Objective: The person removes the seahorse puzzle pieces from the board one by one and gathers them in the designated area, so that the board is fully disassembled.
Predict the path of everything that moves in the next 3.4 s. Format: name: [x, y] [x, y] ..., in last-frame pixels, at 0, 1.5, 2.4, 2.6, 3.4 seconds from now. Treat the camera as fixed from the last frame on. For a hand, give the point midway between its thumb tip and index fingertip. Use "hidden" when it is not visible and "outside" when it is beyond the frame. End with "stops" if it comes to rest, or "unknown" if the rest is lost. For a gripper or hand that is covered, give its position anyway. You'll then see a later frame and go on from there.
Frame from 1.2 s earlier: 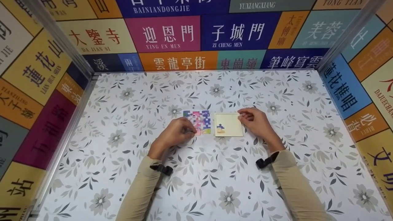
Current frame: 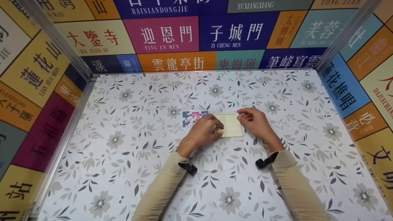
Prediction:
blue and orange puzzle piece: [219, 130] [219, 130] [219, 130] [219, 130] [199, 124]
left hand: [226, 128] [226, 128] [226, 128] [225, 126] [205, 121]

